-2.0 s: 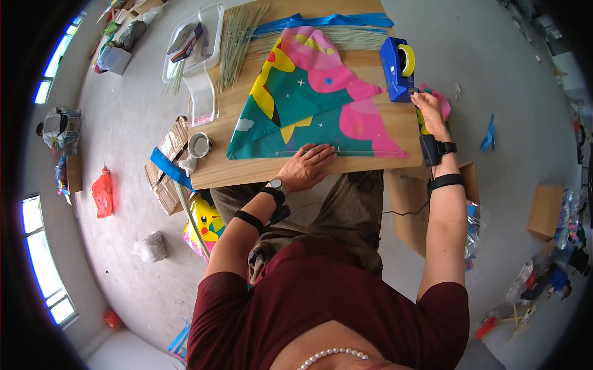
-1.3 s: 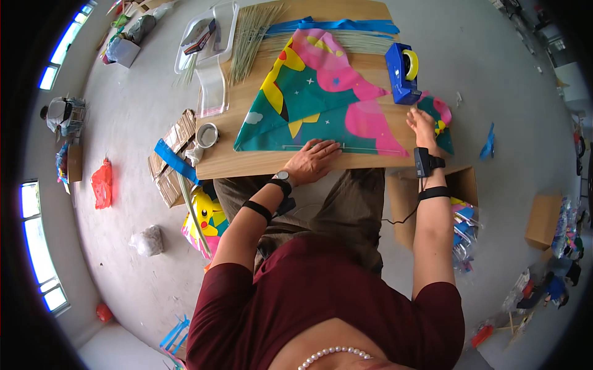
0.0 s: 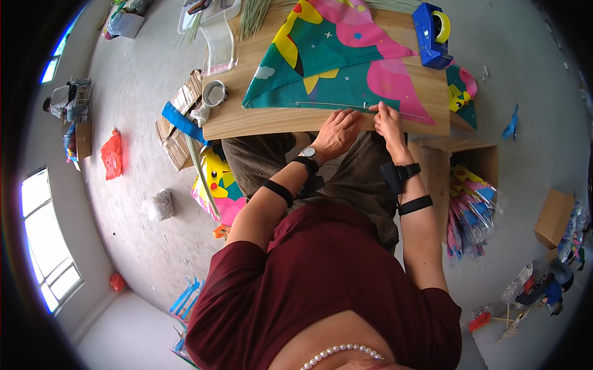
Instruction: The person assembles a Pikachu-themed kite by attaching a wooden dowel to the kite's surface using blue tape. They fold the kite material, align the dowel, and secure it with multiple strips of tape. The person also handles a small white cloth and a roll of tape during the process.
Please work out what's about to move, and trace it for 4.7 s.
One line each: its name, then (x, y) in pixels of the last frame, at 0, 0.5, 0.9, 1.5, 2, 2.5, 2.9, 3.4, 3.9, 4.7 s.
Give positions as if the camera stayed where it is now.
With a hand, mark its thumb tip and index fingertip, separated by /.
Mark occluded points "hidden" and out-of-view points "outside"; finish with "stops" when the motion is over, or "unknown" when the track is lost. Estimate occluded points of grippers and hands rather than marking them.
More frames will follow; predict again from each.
right hand: (381, 102)/(371, 111) (381, 102)/(371, 110) (379, 103)/(371, 108) (374, 104)/(378, 99) (367, 105)/(376, 100) (369, 103)/(374, 102) (369, 103)/(373, 102) (371, 100)/(381, 92) (370, 102)/(383, 92) (371, 96)/(385, 90)

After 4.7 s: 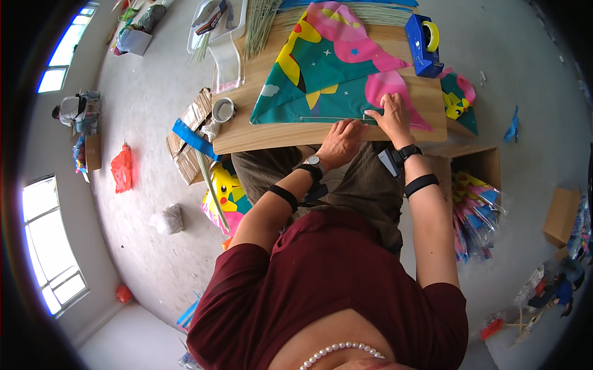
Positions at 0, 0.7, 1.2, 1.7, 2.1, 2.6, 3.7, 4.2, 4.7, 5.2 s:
short strip of clear tape: hidden hidden (436, 66) (438, 67) (438, 69) (427, 82) (359, 119) stops
left hand: (358, 143)/(367, 125) (348, 139)/(351, 114) (349, 139)/(350, 114) (349, 140)/(350, 114) (348, 140)/(349, 115) (348, 138)/(349, 115) (347, 137)/(353, 123) (347, 137)/(353, 124) (348, 138)/(356, 124) (348, 138)/(360, 124)
right hand: (371, 109)/(384, 102) (441, 63)/(442, 63) (439, 61)/(439, 66) (441, 69)/(438, 68) (436, 70)/(435, 75) (431, 84)/(427, 86) (371, 113)/(362, 121) stops

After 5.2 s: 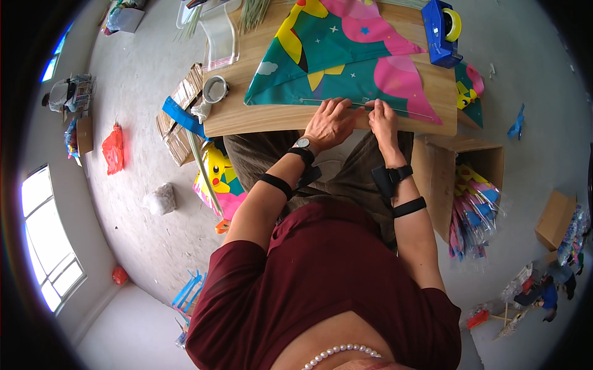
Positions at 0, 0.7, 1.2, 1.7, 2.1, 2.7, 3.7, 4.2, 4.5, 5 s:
teal and pink Pikachu kite: (340, 57) (340, 57) (340, 57) (340, 57) (340, 57) (340, 57) (344, 60) (306, 55) (329, 73) (336, 67)
left hand: (351, 123)/(365, 109) (350, 123)/(364, 110) (351, 123)/(364, 111) (351, 123)/(364, 110) (351, 123)/(363, 111) (352, 122)/(364, 110) (309, 63)/(319, 51) (208, 66)/(217, 45) (169, 94)/(172, 80) (214, 27)/(214, 22)
right hand: (376, 100)/(367, 107) (365, 98)/(371, 98) (364, 99)/(374, 95) (368, 94)/(383, 85) (376, 112)/(372, 101) (370, 117)/(370, 99) (368, 130)/(369, 111) (409, 129)/(407, 124) (501, 140)/(500, 133) (502, 45)/(500, 36)

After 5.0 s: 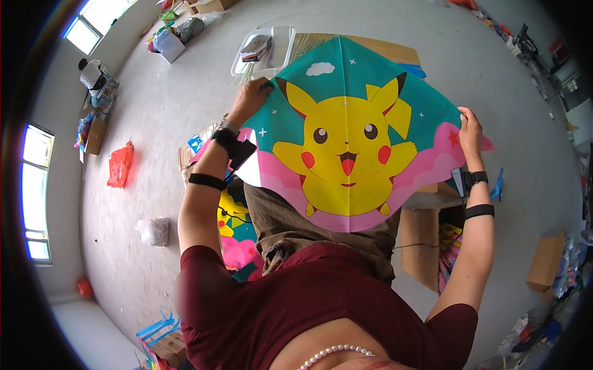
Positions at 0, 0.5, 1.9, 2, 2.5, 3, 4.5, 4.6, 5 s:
teal and pink Pikachu kite: (346, 139) (356, 136) (330, 138) (335, 140) (347, 139) (346, 139) (348, 134) (353, 132) (353, 133)
left hand: (269, 89)/(269, 85) (288, 113)/(291, 102) (341, 178)/(346, 162) (329, 174)/(333, 160) (273, 116)/(274, 107) (243, 62)/(244, 56) (244, 67)/(252, 63) (238, 63)/(240, 59) (241, 53)/(241, 48)
right hand: (463, 114)/(461, 108) (451, 105)/(446, 97) (364, 135)/(367, 134) (366, 140)/(369, 141) (365, 153)/(368, 145) (365, 158)/(369, 149) (360, 160)/(364, 150) stops

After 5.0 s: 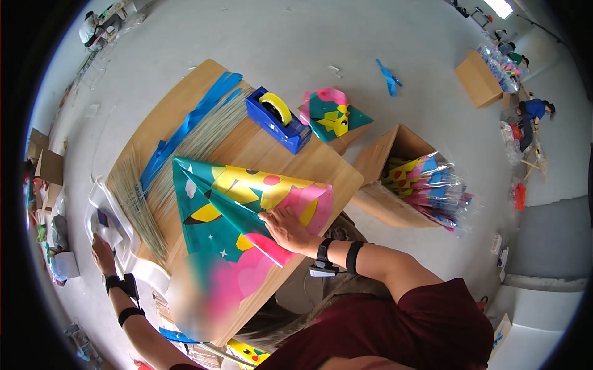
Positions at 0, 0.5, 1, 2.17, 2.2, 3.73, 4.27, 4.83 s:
teal and pink Pikachu kite: (241, 213) (239, 220) (239, 223) (238, 233) (237, 232) (222, 233) (240, 226) (212, 223)
small white cloth: (107, 236) (127, 258) hidden hidden hidden outside hidden (211, 296)
left hand: (100, 239)/(96, 233) (125, 282)/(126, 279) unknown
right hand: (270, 225)/(264, 213) (266, 218)/(261, 208) (269, 231)/(262, 212) (303, 239)/(297, 234) (303, 240)/(297, 235) (307, 240)/(303, 237) (303, 244)/(297, 242) (295, 240)/(286, 238)

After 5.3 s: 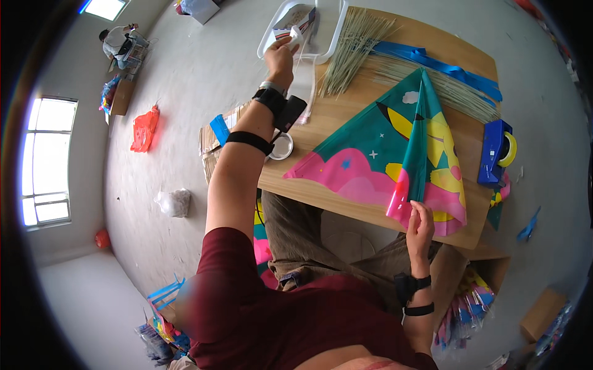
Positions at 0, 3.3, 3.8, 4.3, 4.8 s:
teal and pink Pikachu kite: (403, 157) (408, 266) (408, 266) (408, 266) (400, 151)

